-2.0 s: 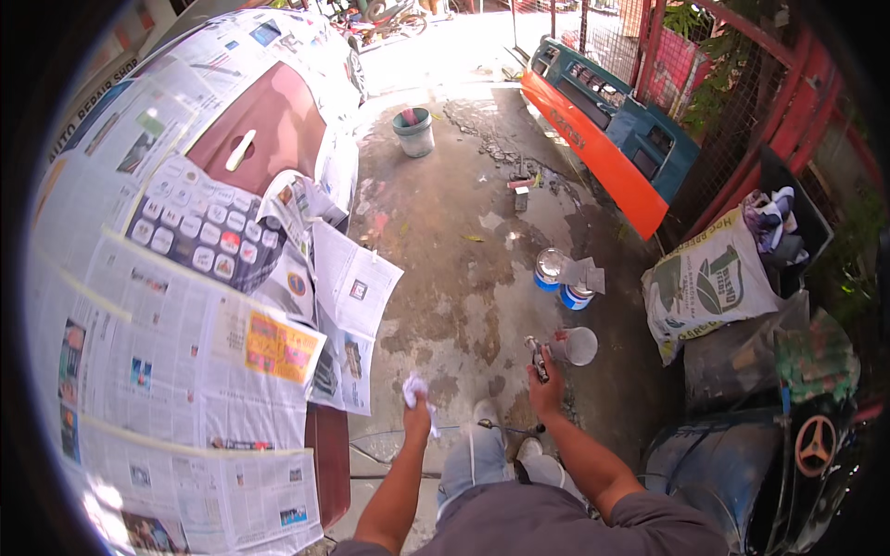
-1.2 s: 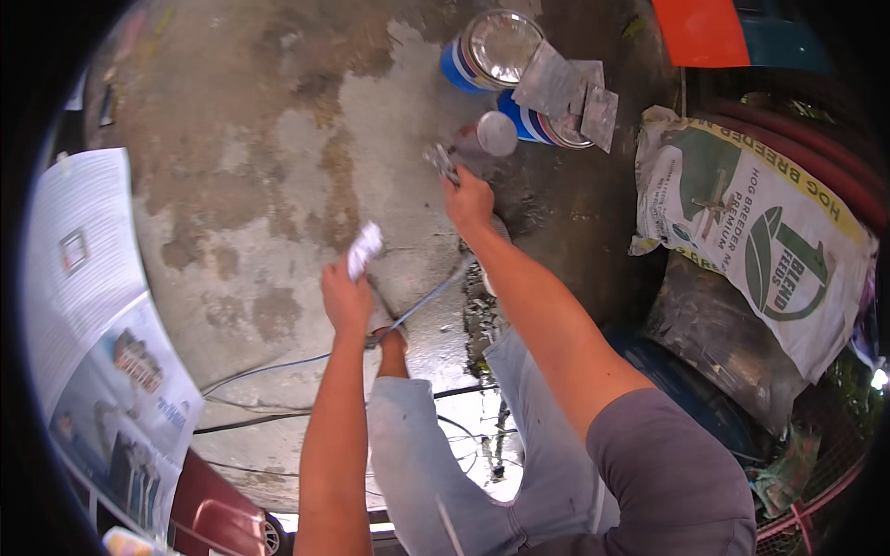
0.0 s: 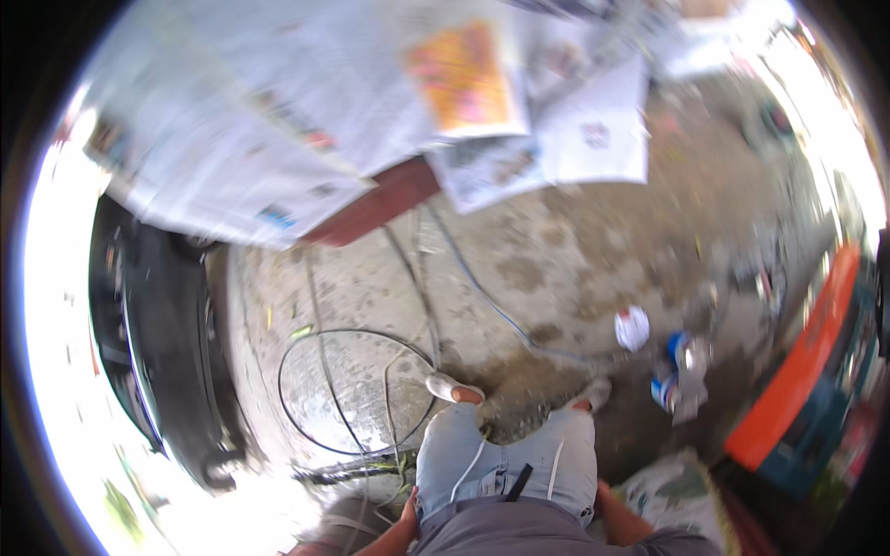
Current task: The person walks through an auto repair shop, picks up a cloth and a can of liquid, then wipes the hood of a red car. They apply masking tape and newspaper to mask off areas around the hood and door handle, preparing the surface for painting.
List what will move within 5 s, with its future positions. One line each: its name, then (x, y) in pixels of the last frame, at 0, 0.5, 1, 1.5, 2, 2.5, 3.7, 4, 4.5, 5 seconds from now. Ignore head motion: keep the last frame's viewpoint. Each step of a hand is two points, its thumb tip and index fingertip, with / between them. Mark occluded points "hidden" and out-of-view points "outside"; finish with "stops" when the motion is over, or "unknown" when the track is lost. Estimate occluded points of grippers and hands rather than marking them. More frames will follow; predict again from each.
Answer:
left hand: (416, 486)/(431, 493) (303, 341)/(315, 352) (170, 333)/(175, 314) (182, 257)/(184, 258) (210, 182)/(215, 187) (216, 156)/(217, 160) (255, 59)/(252, 62) (284, 16)/(284, 18) outside outside
right hand: (587, 472)/(573, 479) (371, 353)/(378, 347) (190, 331)/(190, 327) (265, 192)/(270, 194) (247, 147)/(257, 158) (240, 98)/(245, 97) (309, 11)/(309, 14) outside outside outside

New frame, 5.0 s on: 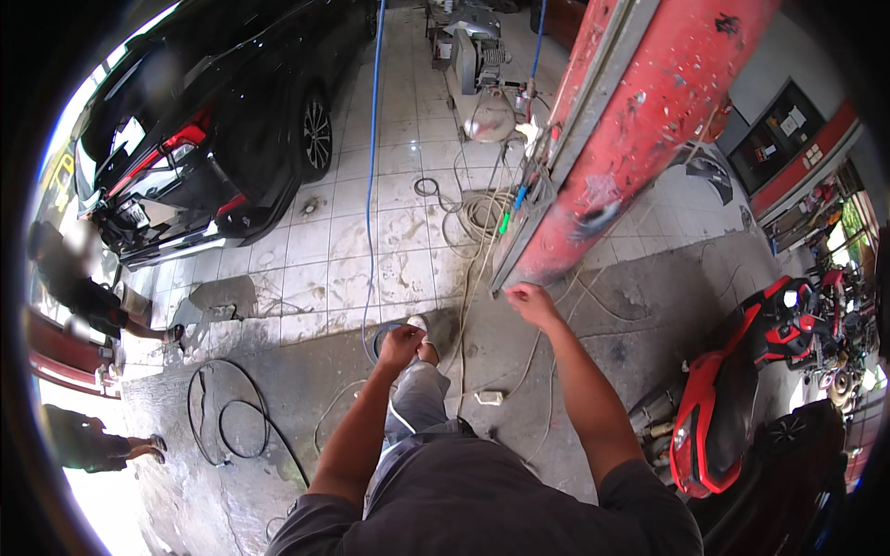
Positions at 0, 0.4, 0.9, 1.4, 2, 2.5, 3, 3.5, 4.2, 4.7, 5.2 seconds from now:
blue and white can with teal cap: hidden hidden hidden (444, 5) (444, 5) (444, 5) (444, 5) (472, 14) (519, 34) (542, 53) (538, 67)
left hand: (422, 332)/(423, 337) (333, 127)/(312, 132) (236, 219)/(237, 227) (321, 165)/(321, 166) (396, 27)/(394, 31) (360, 46)/(358, 48) (439, 7)/(436, 2) unknown
right hand: (508, 296)/(507, 293) (442, 198)/(443, 195) (437, 167)/(440, 175) (378, 76)/(379, 79) (428, 49)/(425, 61) (424, 13)/(422, 17) (445, 24)/(444, 28) (452, 35)/(453, 39) (514, 19)/(528, 17) (545, 45)/(555, 50) (561, 64)/(566, 71)

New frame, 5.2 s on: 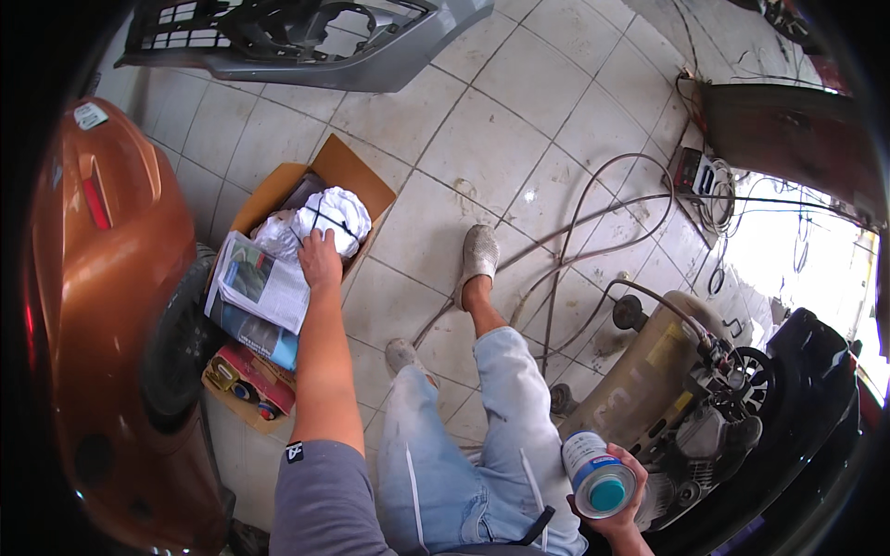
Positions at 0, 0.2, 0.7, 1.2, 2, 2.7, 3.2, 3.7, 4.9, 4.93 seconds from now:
blue and white can with teal cap: (597, 474) (637, 392) (747, 224) hidden hidden hidden hidden hidden outside outside
crumpled white cloth: hidden (315, 253) (308, 224) hidden hidden hidden hidden hidden outside outside
left hand: (330, 242)/(329, 230) (322, 264)/(318, 263) (315, 238)/(301, 242) unknown
right hand: (569, 498)/(627, 456) (623, 410)/(684, 342) (824, 180)/(787, 58) unknown

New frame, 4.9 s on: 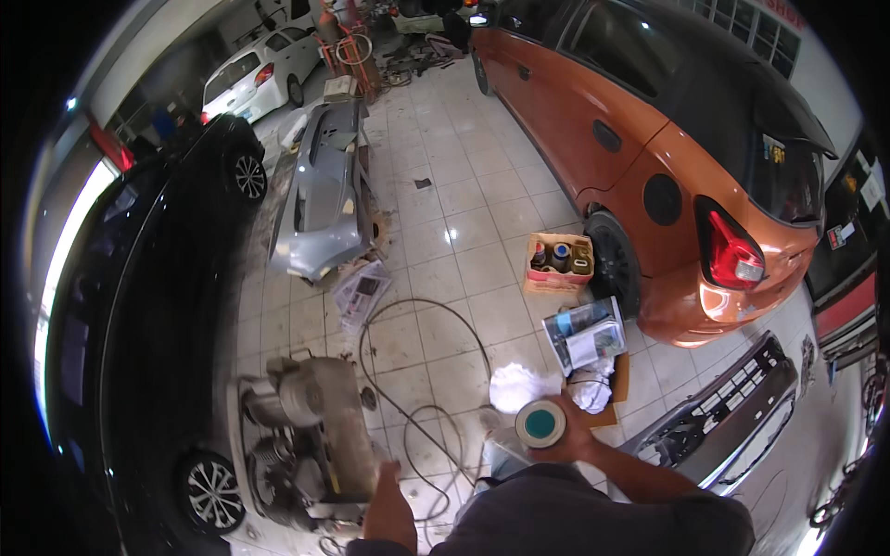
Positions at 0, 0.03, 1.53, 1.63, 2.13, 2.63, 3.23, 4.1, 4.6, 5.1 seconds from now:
blue and white can with teal cap: (538, 424) (532, 399) (423, 60) (419, 58) (409, 55) (352, 55) (319, 70) (273, 89) (239, 106) (225, 115)
crumpled white cloth: (520, 386) (513, 359) (420, 53) (417, 52) (406, 52) (347, 53) (314, 70) (269, 90) (234, 109) (223, 118)
left hand: (420, 454)/(416, 458) (416, 461)/(413, 468) (388, 186)/(386, 194) (390, 172)/(388, 179) (373, 98)/(374, 101) (365, 114)/(363, 112) (309, 109)/(309, 114) (255, 117)/(255, 120) (247, 125)/(248, 128) (223, 119)/(223, 122)
right hand: (535, 468)/(544, 416) (528, 441)/(534, 387) (420, 66)/(426, 55) (417, 63)/(423, 54) (407, 59)/(410, 52) (353, 58)/(352, 52) (320, 72)/(318, 68) (273, 91)/(272, 88) (242, 107)/(237, 106) (226, 115)/(224, 116)

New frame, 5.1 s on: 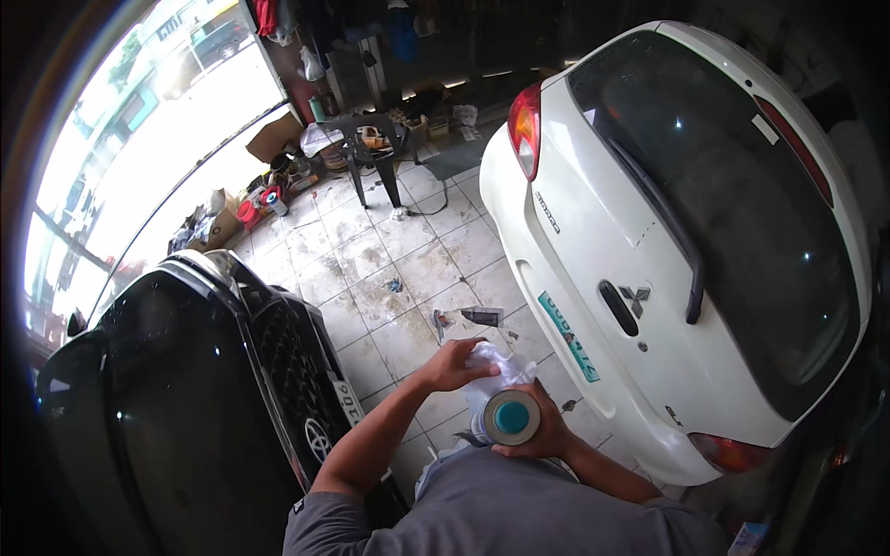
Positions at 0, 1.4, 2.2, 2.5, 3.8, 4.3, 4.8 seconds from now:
blue and white can with teal cap: (508, 418) (420, 125) (436, 154) (437, 142) (489, 318) (523, 332) (589, 516)
crumpled white cloth: (501, 370) (411, 120) (421, 155) (422, 145) (512, 338) hidden hidden
paper bag with red and green stripes: (470, 132) (470, 132) (465, 137) (454, 124) (323, 288) (433, 478) outside
left hand: (495, 371)/(492, 341) (422, 131)/(415, 121) (437, 147)/(422, 147) (441, 135)/(423, 138) (485, 299)/(506, 325) (507, 325)/(540, 334) (582, 506)/(610, 509)
right hand: (497, 448)/(506, 393) (484, 159)/(488, 167) (471, 138)/(478, 137) (461, 129)/(462, 128) (323, 292)/(318, 296) (436, 484)/(431, 485) outside

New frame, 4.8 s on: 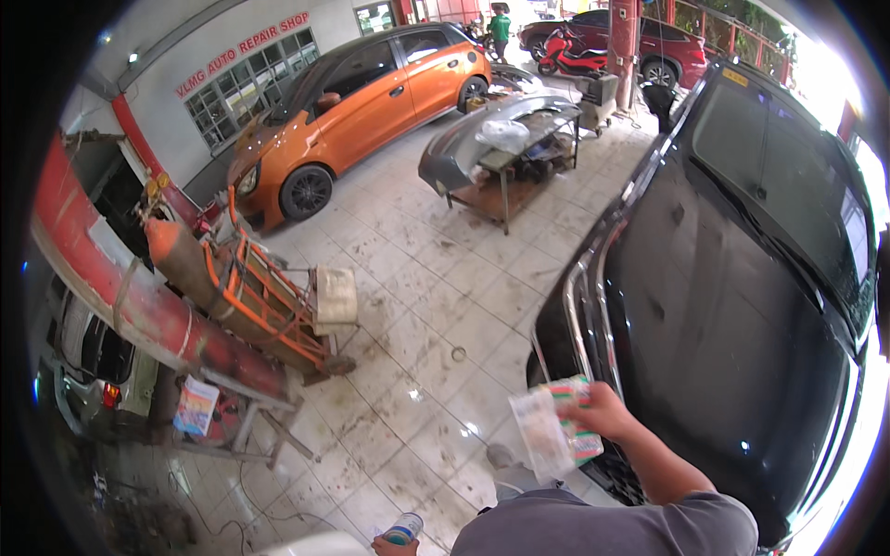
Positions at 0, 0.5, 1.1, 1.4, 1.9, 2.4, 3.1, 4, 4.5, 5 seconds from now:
blue and white can with teal cap: (403, 531) (359, 414) (350, 237) (339, 249) (355, 187) (363, 165) (422, 120) (469, 104) (510, 83) (512, 88)
crumpled white cloth: hidden hidden (334, 234) (327, 244) (346, 182) (355, 160) (417, 115) (468, 102) (504, 80) hidden
paper bag with red and green stripes: (555, 427) (338, 189) (383, 173) (379, 110) (425, 186) (414, 68) (458, 126) (520, 93) (549, 83) (558, 68)
left hand: (416, 543)/(384, 540) (366, 422)/(339, 416) (348, 248)/(333, 240) (341, 252)/(327, 246) (354, 191)/(346, 185) (364, 166)/(357, 161) (418, 121)/(415, 116) (469, 103)/(466, 104) (508, 83)/(502, 82) (515, 86)/(508, 88)
right hand: (555, 420)/(553, 413) (390, 247)/(388, 240) (404, 210)/(406, 207) (399, 142)/(400, 138) (430, 196)/(436, 199) (426, 97)/(429, 99) (458, 143)/(459, 145) (524, 104)/(527, 105) (553, 93)/(555, 94) (562, 77)/(563, 76)

